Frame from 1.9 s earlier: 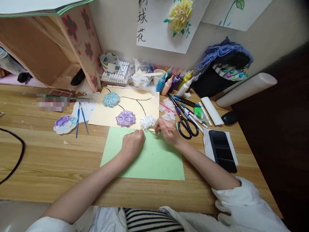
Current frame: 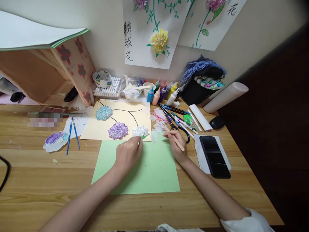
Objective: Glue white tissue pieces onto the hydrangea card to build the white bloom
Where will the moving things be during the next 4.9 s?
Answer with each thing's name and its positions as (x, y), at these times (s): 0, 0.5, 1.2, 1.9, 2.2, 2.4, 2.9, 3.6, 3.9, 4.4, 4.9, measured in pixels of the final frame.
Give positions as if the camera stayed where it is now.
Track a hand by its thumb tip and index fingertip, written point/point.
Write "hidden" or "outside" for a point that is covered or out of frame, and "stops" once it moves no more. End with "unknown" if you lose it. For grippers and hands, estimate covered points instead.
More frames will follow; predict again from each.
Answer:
wooden craft stick: (175, 140) (177, 144) (159, 147) (153, 140) (150, 126) (158, 131) (156, 137) (162, 127) (174, 136) (168, 140) (160, 139)
white tissue piece: (162, 136) (159, 138) (146, 138) (143, 137) (141, 134) hidden hidden hidden hidden hidden hidden
white tissue piece: hidden hidden hidden hidden hidden hidden hidden hidden (163, 133) (156, 134) (147, 138)
left hand: (141, 140)/(139, 141) (152, 139)/(151, 141) (143, 137)/(141, 138) (134, 141)/(133, 144) (134, 142)/(132, 143) (134, 142)/(133, 142) (134, 142)/(133, 142) (134, 142)/(133, 143) (134, 141)/(133, 146) (147, 143)/(146, 141) (144, 139)/(143, 142)
right hand: (169, 134)/(166, 135) (170, 137)/(166, 140) (156, 145)/(153, 150) (149, 137)/(150, 145) (145, 122)/(146, 133) (154, 124)/(153, 135) (152, 131)/(151, 142) (155, 120)/(154, 133) (167, 131)/(166, 132) (161, 137)/(163, 137) (154, 139)/(154, 139)

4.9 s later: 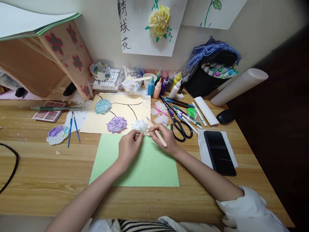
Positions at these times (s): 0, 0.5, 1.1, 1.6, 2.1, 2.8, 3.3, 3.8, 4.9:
wooden craft stick: (158, 134) (157, 138) (149, 130) (152, 129) (148, 135) (147, 124) (172, 118) (167, 130) (158, 138)
white tissue piece: (145, 133) (143, 132) (140, 129) hidden hidden hidden hidden hidden hidden
white tissue piece: hidden hidden hidden hidden hidden hidden (155, 122) (159, 122) (144, 137)
left hand: (142, 134)/(142, 137) (140, 132)/(138, 134) (131, 135)/(131, 132) (131, 135)/(131, 133) (130, 135)/(131, 132) (131, 135)/(131, 131) (130, 135)/(131, 131) (130, 136)/(131, 133) (139, 138)/(141, 136)
right hand: (152, 134)/(152, 133) (154, 134)/(151, 142) (142, 119)/(146, 132) (148, 122)/(150, 136) (145, 131)/(149, 141) (143, 117)/(145, 132) (161, 110)/(158, 122) (164, 126)/(163, 130) (156, 135)/(151, 141)

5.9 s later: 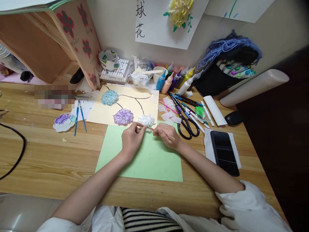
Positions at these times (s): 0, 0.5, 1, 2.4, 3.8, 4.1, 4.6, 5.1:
wooden craft stick: (160, 133) (158, 127) (165, 126) (157, 125) (159, 127) (156, 124) (156, 117) (178, 132)
left hand: (145, 127)/(143, 128) (136, 126)/(136, 126) (135, 127)/(135, 126) (135, 127)/(135, 127) (135, 127)/(135, 127) (135, 127)/(135, 127) (135, 127)/(135, 128) (150, 134)/(150, 117)
right hand: (159, 129)/(154, 137) (157, 118)/(155, 130) (162, 118)/(159, 133) (154, 118)/(156, 133) (157, 117)/(156, 132) (154, 115)/(154, 130) (151, 106)/(154, 124) (180, 125)/(169, 134)

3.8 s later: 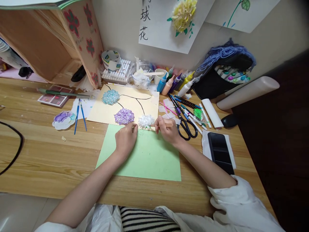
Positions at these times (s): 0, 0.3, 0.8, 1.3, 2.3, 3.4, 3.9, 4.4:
wooden craft stick: (160, 127) (158, 124) (157, 118) (178, 133) (174, 128) (169, 131) (171, 135) (172, 135)
white tissue piece: hidden hidden hidden (169, 121) (167, 121) (156, 129) stops
left hand: (136, 127)/(136, 127) (136, 127)/(136, 127) (136, 127)/(136, 127) (151, 134)/(151, 117) (145, 134)/(151, 129) (151, 130)/(150, 132) stops
right hand: (159, 117)/(157, 132) (156, 116)/(155, 130) (153, 106)/(155, 124) (180, 126)/(169, 134) (170, 127)/(169, 127) (161, 130)/(163, 129) (172, 128)/(163, 135) (172, 129)/(164, 136)

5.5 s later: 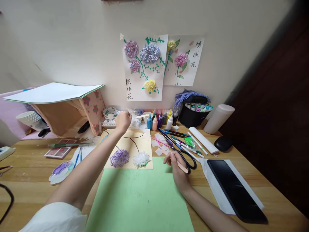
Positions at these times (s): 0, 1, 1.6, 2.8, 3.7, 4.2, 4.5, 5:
wooden craft stick: (180, 165) (183, 170) (165, 172) (156, 159) (161, 163) (160, 161) (159, 158) (166, 151)
white tissue piece: (132, 116) (146, 153) (151, 164) (146, 161) (147, 162) hidden hidden hidden
left hand: (130, 115)/(130, 117) (144, 149)/(143, 152) (147, 165)/(146, 168) (151, 177)/(151, 169) stops
right hand: (171, 153)/(167, 161) (176, 158)/(169, 167) (164, 167)/(161, 178) (152, 150)/(153, 162) (158, 155)/(157, 167) (156, 152)/(156, 164) (155, 150)/(155, 162) (161, 152)/(162, 151)

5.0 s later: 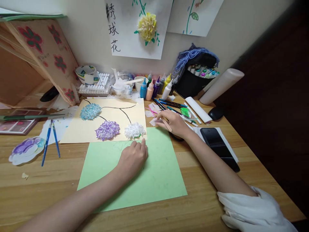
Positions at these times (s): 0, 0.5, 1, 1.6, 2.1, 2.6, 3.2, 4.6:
wooden craft stick: (163, 121) (160, 128) (169, 128) (158, 136) (157, 133) (157, 132) (157, 136) (166, 118)
white tissue piece: (154, 122) (146, 135) (144, 136) (142, 137) (140, 133) hidden hidden hidden
left hand: (144, 146)/(144, 140) (142, 142)/(141, 135) (139, 139)/(138, 141) (140, 139)/(137, 141) (144, 146)/(142, 146) (145, 146)/(141, 146) (144, 146)/(142, 146) (143, 145)/(139, 151)
right hand: (156, 122)/(157, 121) (152, 134)/(155, 132) (163, 121)/(158, 137) (154, 129)/(154, 142) (153, 125)/(153, 140) (154, 123)/(152, 138) (152, 129)/(153, 143) (158, 117)/(161, 117)

